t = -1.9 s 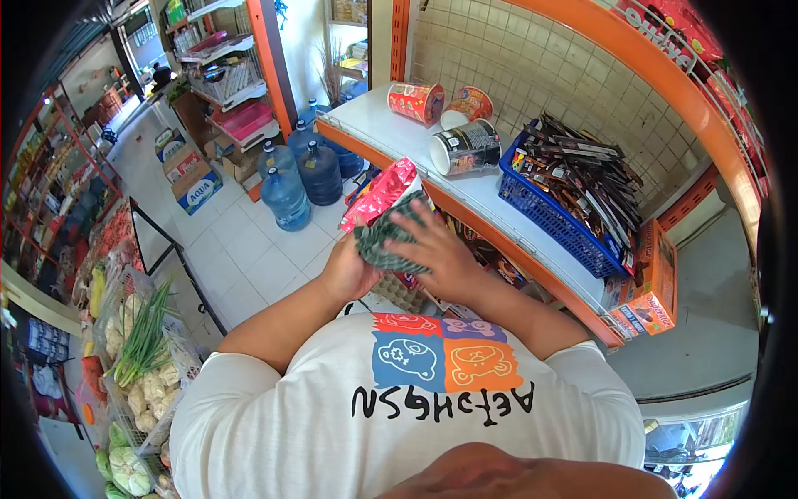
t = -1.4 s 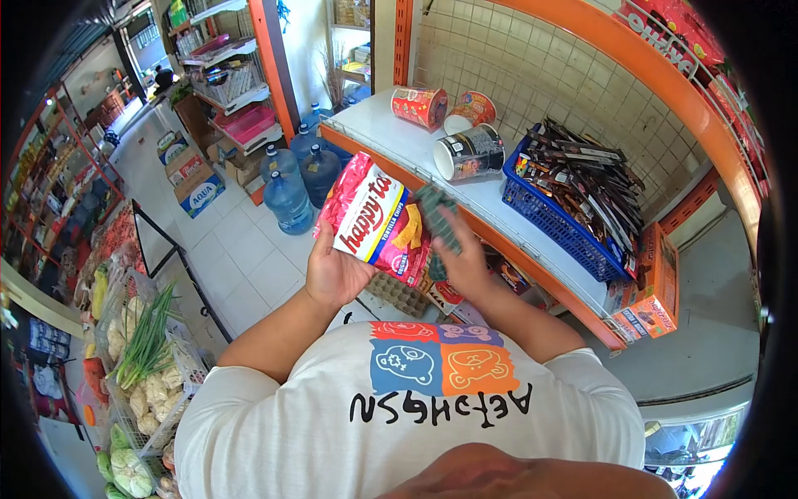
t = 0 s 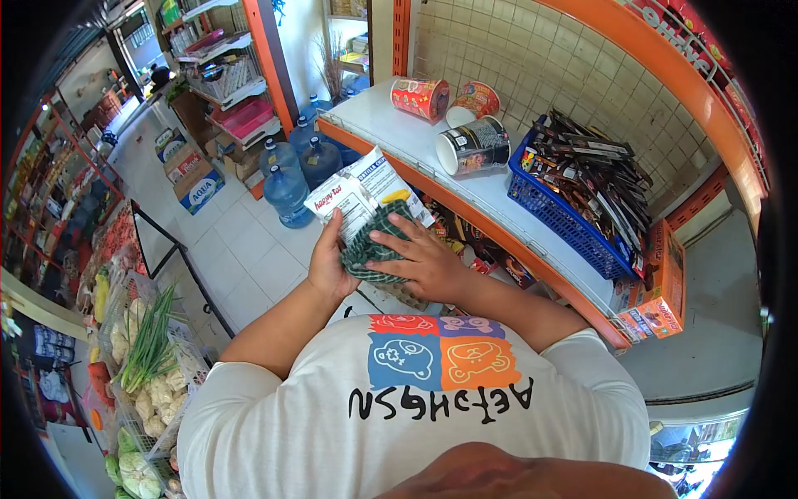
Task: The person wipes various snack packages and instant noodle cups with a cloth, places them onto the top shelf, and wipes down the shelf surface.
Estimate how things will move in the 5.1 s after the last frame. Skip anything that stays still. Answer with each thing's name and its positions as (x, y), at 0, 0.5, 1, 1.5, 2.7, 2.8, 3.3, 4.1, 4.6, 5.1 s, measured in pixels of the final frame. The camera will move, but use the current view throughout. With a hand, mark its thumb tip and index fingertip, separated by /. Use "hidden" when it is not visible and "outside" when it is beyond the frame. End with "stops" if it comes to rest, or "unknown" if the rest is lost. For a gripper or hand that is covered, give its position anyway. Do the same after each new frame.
green checked cloth: (374, 243) (386, 210) (402, 202) (376, 199) (416, 185) (437, 185) (605, 276) (604, 295) (592, 281) (565, 239)
pink Happy Tos chip bags: (364, 203) (394, 201) (361, 203) (381, 244) (365, 209) (373, 220) outside outside outside hidden
left hand: (331, 209)/(364, 200) (398, 264)/(406, 234) (411, 270)/(411, 226) (384, 268)/(400, 242) (342, 227)/(361, 174) (357, 223)/(374, 184) unknown
right hand: (399, 275)/(371, 266) (411, 246)/(381, 228) (417, 242)/(400, 208) (412, 231)/(375, 211) (412, 228)/(418, 176) (433, 227)/(444, 178) (579, 290)/(617, 268) (587, 312)/(612, 290) (576, 298)/(600, 274) (557, 249)/(578, 233)

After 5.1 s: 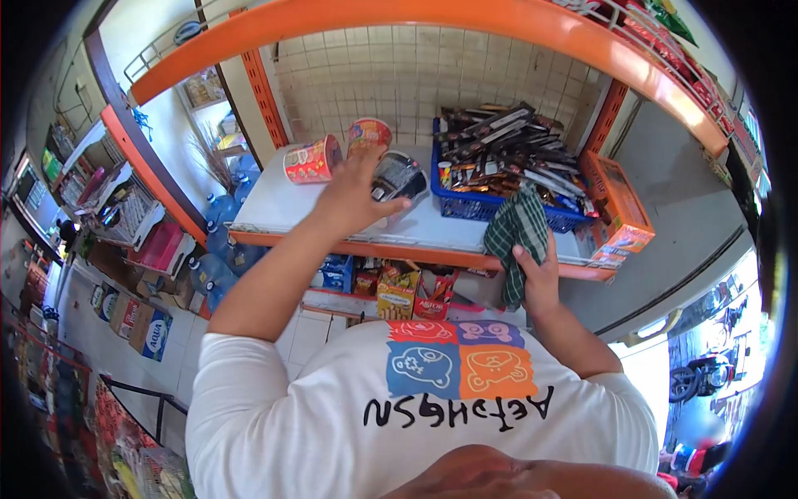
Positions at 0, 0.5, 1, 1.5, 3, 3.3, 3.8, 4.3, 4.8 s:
green checked cloth: (517, 233) (433, 205) (225, 294) (218, 301) (206, 286) (180, 319) (277, 334) (284, 314) (243, 227)
black Sedaap noodle cup: (397, 180) (344, 239) (273, 268) (247, 274) (198, 313) (191, 319) (229, 297) (234, 289) (232, 281)
left hand: (397, 197)/(380, 147) (325, 273)/(310, 200) (280, 327)/(261, 264) (261, 317)/(222, 257) (173, 326)/(167, 312) (187, 319)/(194, 301) (212, 330)/(217, 272) (239, 332)/(217, 266) (237, 313)/(200, 266)
right hand: (516, 248)/(525, 220) (417, 231)/(441, 193) (248, 327)/(223, 303) (246, 332)/(221, 317) (207, 281)/(202, 274) (204, 337)/(178, 332) (246, 277)/(239, 288) (258, 254)/(245, 269) (251, 224)/(247, 212)

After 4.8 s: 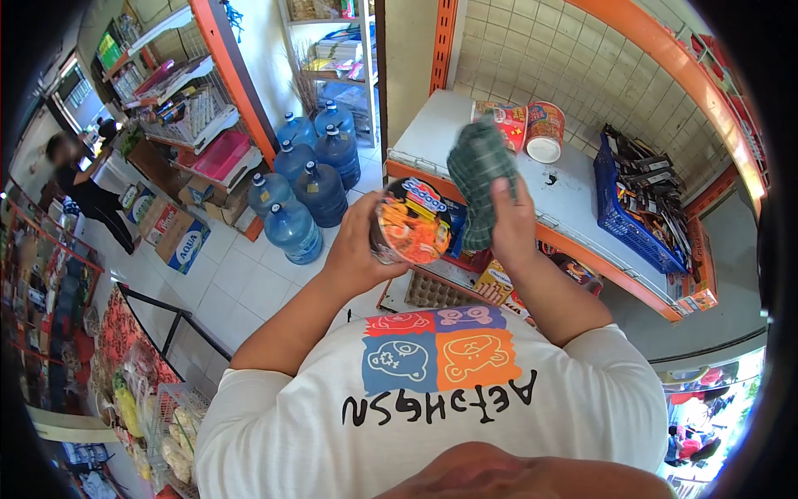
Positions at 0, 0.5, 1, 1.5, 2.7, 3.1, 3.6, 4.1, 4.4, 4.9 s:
green checked cloth: (480, 172) (539, 181) (574, 195) (567, 192) (560, 160) (578, 171) (412, 104) (295, 180) (342, 116) (330, 169)
black Sedaap noodle cup: (411, 225) (420, 134) (451, 124) stops
pink Pop Mie noodle cup: (504, 125) (504, 125) (504, 125) (513, 126) (524, 219) (465, 165) (405, 175) (299, 168) (326, 183) (332, 156)
left hand: (406, 265)/(371, 194) (445, 177)/(397, 124) (448, 155)/(439, 112) (517, 140)/(540, 90) (530, 233)/(551, 165) (515, 195)/(478, 128) (401, 210)/(373, 140) (294, 177)/(298, 160) (296, 204)/(292, 151) (287, 170)/(332, 150)
right hand: (504, 176)/(486, 157) (555, 193)/(544, 178) (581, 213)/(586, 199) (571, 200)/(575, 190) (567, 202)/(568, 172) (577, 210)/(569, 181) (434, 143)/(415, 136) (318, 220)/(292, 206) (357, 150)/(342, 143) (347, 207)/(325, 184)

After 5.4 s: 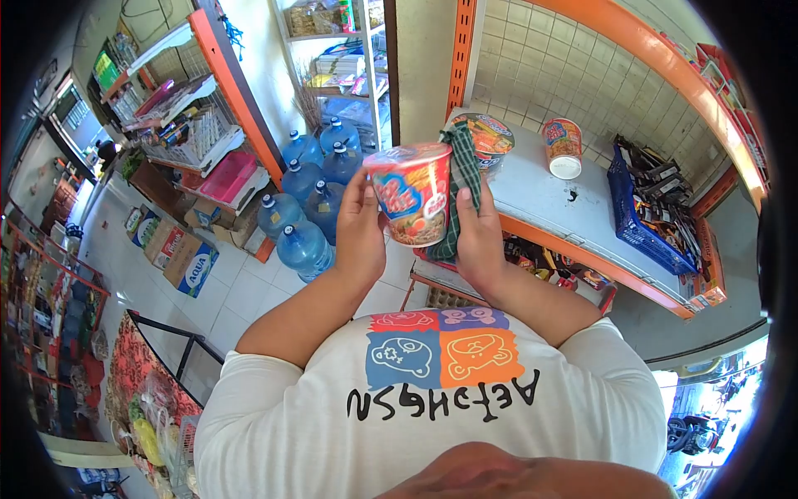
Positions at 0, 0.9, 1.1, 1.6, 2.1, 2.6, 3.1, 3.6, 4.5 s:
green checked cloth: (459, 181) (398, 168) (423, 190) (481, 245) (550, 254) (556, 260) (567, 257) (601, 261) (577, 185)
pink Pop Mie noodle cup: (411, 195) (440, 227) (443, 230) (413, 153) outside outside stops
orange-red Pop Mie noodle cup: (564, 147) (564, 147) (564, 147) (564, 147) (564, 147) (564, 147) (564, 147) (566, 150) (511, 180)
left hand: (355, 185)/(368, 164) (444, 290)/(406, 178) (447, 290)/(409, 192) (432, 197)/(423, 117) unknown
right hand: (466, 186)/(448, 171) (442, 194)/(411, 193) (434, 204)/(408, 208) (491, 202)/(458, 207) (573, 241)/(548, 236) (578, 247)/(553, 243) (590, 245)/(567, 237) (623, 255)/(602, 243) (569, 209)/(578, 175)

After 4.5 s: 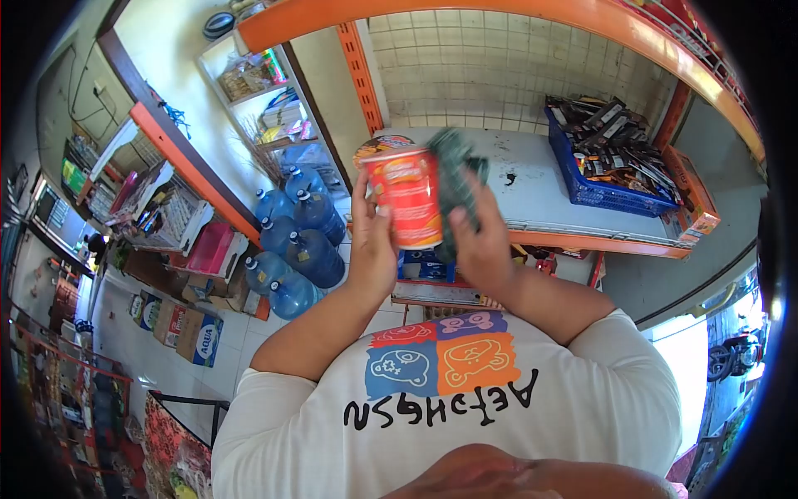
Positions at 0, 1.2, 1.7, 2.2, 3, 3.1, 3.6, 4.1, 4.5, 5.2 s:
green checked cloth: (456, 181) (420, 188) (389, 213) (437, 288) (418, 215) (417, 211) (561, 194) (560, 215) (558, 212) (572, 189)
black Sedaap noodle cup: (380, 150) (380, 150) (380, 150) (380, 150) (380, 150) (380, 150) (380, 150) (380, 150) (380, 150) (389, 170)
orange-red Pop Mie noodle cup: (405, 197) (372, 222) (364, 211) (408, 233) (384, 229) (400, 232) (417, 15) outside outside hidden
left hand: (386, 201)/(367, 171) (355, 242)/(358, 201) (340, 219)/(360, 193) (424, 284)/(383, 197) (415, 272)/(366, 198) (423, 279)/(383, 197) (425, 93)/outside unknown
right hand: (454, 209)/(455, 169) (422, 207)/(411, 183) (398, 254)/(386, 219) (424, 222)/(393, 227) (448, 257)/(424, 233) (450, 244)/(428, 214) (569, 202)/(568, 187) (568, 221)/(565, 206) (565, 221)/(561, 205) (591, 187)/(578, 173)

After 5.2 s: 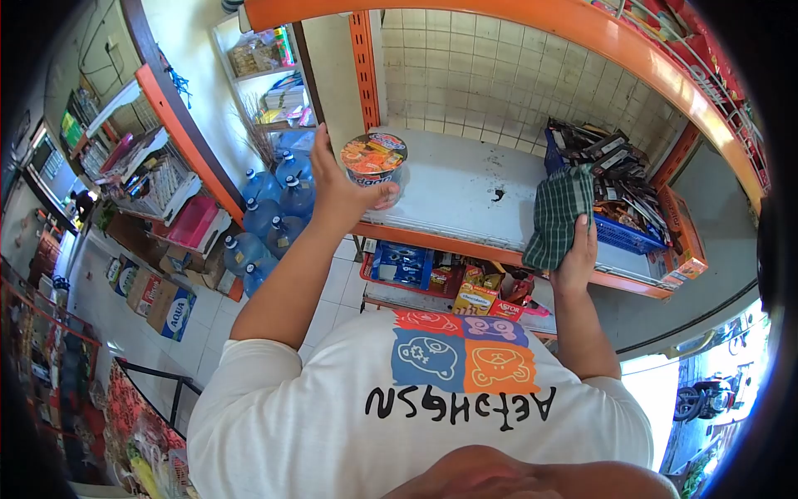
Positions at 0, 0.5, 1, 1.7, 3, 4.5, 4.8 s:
green checked cloth: (560, 215) (366, 196) (312, 249) (322, 214) (359, 266) (502, 193) (499, 192)
black Sedaap noodle cup: (375, 168) (356, 190) (283, 206) (294, 242) (290, 211) hidden hidden
left hand: (393, 183)/(324, 129) (387, 236)/(374, 166) (307, 227)/(269, 174) (255, 227)/(281, 211) (318, 253)/(293, 198) unknown
right hand: (580, 215)/(569, 200) (398, 242)/(371, 214) (349, 281)/(319, 270) (331, 234)/(333, 206) (375, 231)/(341, 239) (513, 189)/(506, 179) (513, 187)/(505, 180)

